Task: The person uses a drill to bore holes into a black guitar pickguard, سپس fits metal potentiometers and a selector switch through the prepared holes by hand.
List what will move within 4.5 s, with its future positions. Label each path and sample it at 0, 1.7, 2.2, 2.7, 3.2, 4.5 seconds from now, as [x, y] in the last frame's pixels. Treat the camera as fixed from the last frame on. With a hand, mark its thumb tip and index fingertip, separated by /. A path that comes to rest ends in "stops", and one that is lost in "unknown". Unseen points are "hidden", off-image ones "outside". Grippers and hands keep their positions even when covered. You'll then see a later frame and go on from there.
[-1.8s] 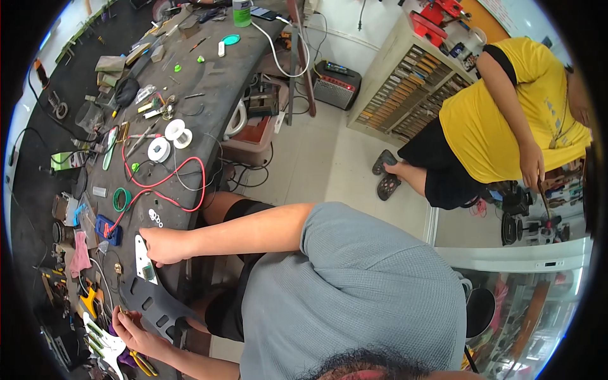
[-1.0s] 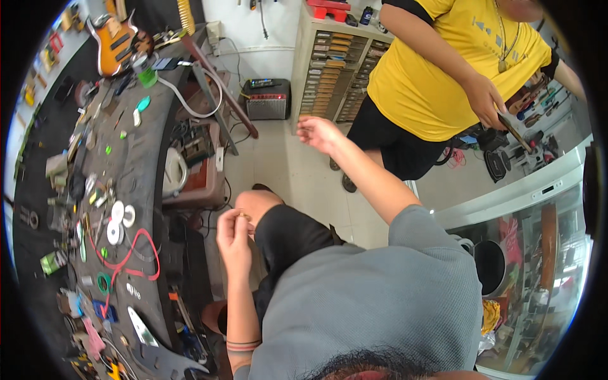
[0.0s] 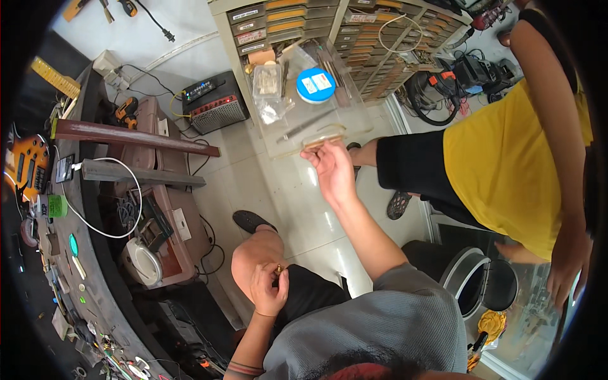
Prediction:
clear drawer with blue round tin: [299, 97] [283, 70] [283, 49] stops
clear drawer of drill bits: hidden hidden [286, 64] [297, 96] [299, 108] [297, 108]
yellow-green drill bit set: hidden hidden hidden [298, 69] [298, 69] [292, 82]
right hand: [328, 140]/[321, 138] [294, 70]/[284, 74] [289, 54]/[280, 63] [315, 126]/[306, 125] [323, 144]/[313, 141] [309, 93]/[305, 79]

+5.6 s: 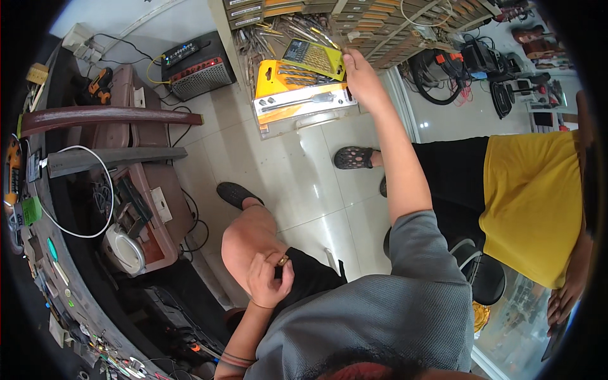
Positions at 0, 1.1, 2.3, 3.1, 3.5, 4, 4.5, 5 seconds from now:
yellow-green drill bit set: [314, 58] [314, 58] [314, 58] [314, 58] [314, 58] [314, 58] [314, 58] [311, 44]
orange drill bit pack: [288, 78] [288, 78] [288, 78] [276, 64] [274, 63] [277, 59] [282, 63] [271, 67]
white and orange spade bit pack: [304, 102] [304, 102] [282, 53] [287, 81] [284, 53] [284, 49] [299, 85] [299, 92]
right hand: [346, 54]/[345, 52] [350, 61]/[346, 58] [308, 71]/[304, 50] [300, 74]/[287, 60] [284, 72]/[284, 44] [288, 67]/[293, 40] [277, 101]/[274, 69] [307, 41]/[309, 27]

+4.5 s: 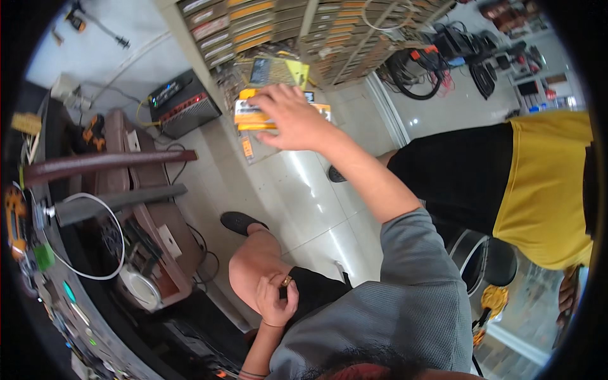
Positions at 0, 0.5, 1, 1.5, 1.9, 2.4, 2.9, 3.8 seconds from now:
metal potentiometer with brass shaft: [286, 281] [287, 279] [291, 277] [292, 278] [293, 277] [259, 281] outside outside
yellow-green drill bit set: [278, 72] [285, 72] [318, 78] [286, 107] stops
orange drill bit pack: [261, 96] [251, 102] stops
gold hex-shank drill bit: hidden hidden hidden hidden hidden [255, 221] outside outside
left hand: [291, 282]/[285, 276] [291, 278]/[287, 273] [293, 277]/[289, 272] [295, 278]/[290, 272] [297, 277]/[290, 272] [272, 285]/[260, 279] outside outside
right hand: [262, 132]/[255, 102] [282, 68]/[282, 54] [319, 63]/[313, 63] [294, 59]/[295, 58] [288, 62]/[290, 60] [264, 217]/[250, 213] outside outside

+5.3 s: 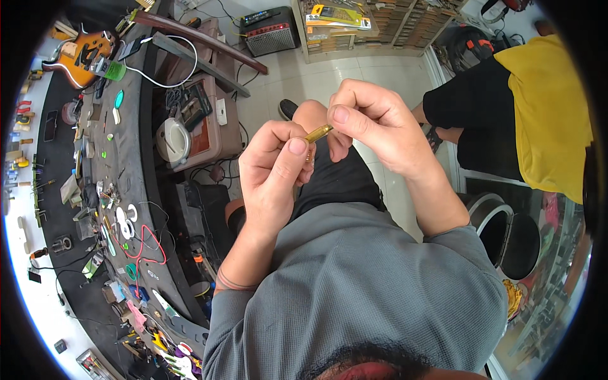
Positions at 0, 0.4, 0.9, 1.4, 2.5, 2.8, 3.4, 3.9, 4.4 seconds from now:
metal potentiometer with brass shaft: [308, 156] [321, 109] [327, 86] [301, 51] [227, 259] [226, 271] [221, 274] [222, 260] [224, 264]
clear drawer of drill bits: [337, 17] [337, 17] [337, 17] [336, 21] [263, 217] [248, 222] stops
gold hex-shank drill bit: [319, 133] [334, 105] [364, 11] hidden hidden hidden hidden hidden hidden
gold hex-shank drill bit: hidden hidden hidden hidden hidden hidden [237, 243] [213, 239] [211, 246]
left hand: [297, 136]/[306, 142] [321, 106]/[322, 110] [324, 76]/[329, 75] [307, 35]/[309, 42] [233, 257]/[225, 248] [231, 266]/[223, 260] [224, 272]/[216, 267] [229, 261]/[218, 255] [234, 265]/[219, 261]
right hand: [332, 110]/[338, 131] [343, 90]/[343, 104] [365, 8]/[370, 12] [368, 8]/[369, 16] [252, 171]/[259, 167] [228, 205]/[225, 201] [240, 237]/[236, 234] [211, 235]/[209, 237] [208, 242]/[210, 243]

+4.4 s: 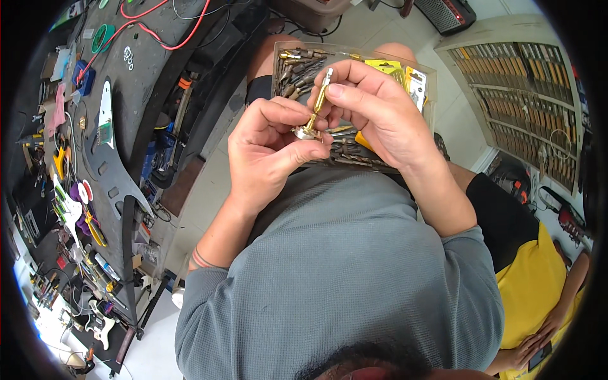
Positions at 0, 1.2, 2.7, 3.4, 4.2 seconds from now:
metal potentiometer with brass shaft: [306, 131] [242, 109] [262, 108] [258, 96] [256, 95]
left hand: [321, 145]/[303, 118] [241, 112]/[243, 95] [265, 106]/[257, 94] [262, 98]/[248, 85] [250, 102]/[241, 87]
right hand: [334, 83]/[317, 84] [351, 106]/[346, 94] [332, 71]/[322, 61] [303, 63]/[301, 56] [306, 75]/[309, 69]

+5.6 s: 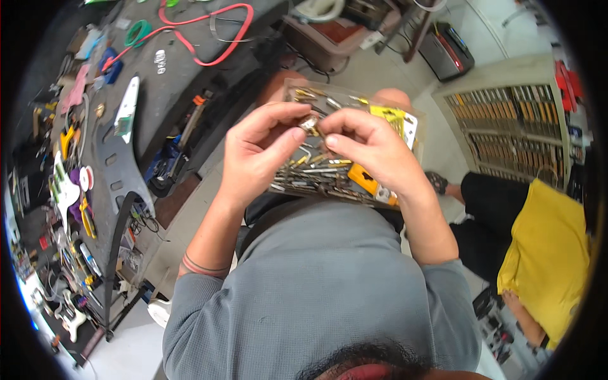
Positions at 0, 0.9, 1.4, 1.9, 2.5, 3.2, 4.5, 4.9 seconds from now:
metal potentiometer with brass shaft: [309, 123] [229, 65] [192, 43] stops
slim gold-tipped drill bit: [321, 135] hidden hidden [311, 114] outside outside outside outside
yellow and black cordless drill: [79, 263] [79, 263] [79, 263] [84, 260] [74, 294] [170, 220] [265, 172] [249, 176]
left hand: [297, 130]/[302, 106] [190, 57]/[179, 33] [95, 195]/[93, 193] [78, 266]/[73, 271] [66, 289]/[63, 289] [207, 226]/[182, 184] [292, 173]/[242, 126] [282, 183]/[222, 138]
right hand: [328, 139]/[317, 132] [321, 113]/[316, 114] [332, 98]/[324, 99] [314, 83]/[315, 84] [331, 3]/outside [327, 21]/[317, 18] outside outside

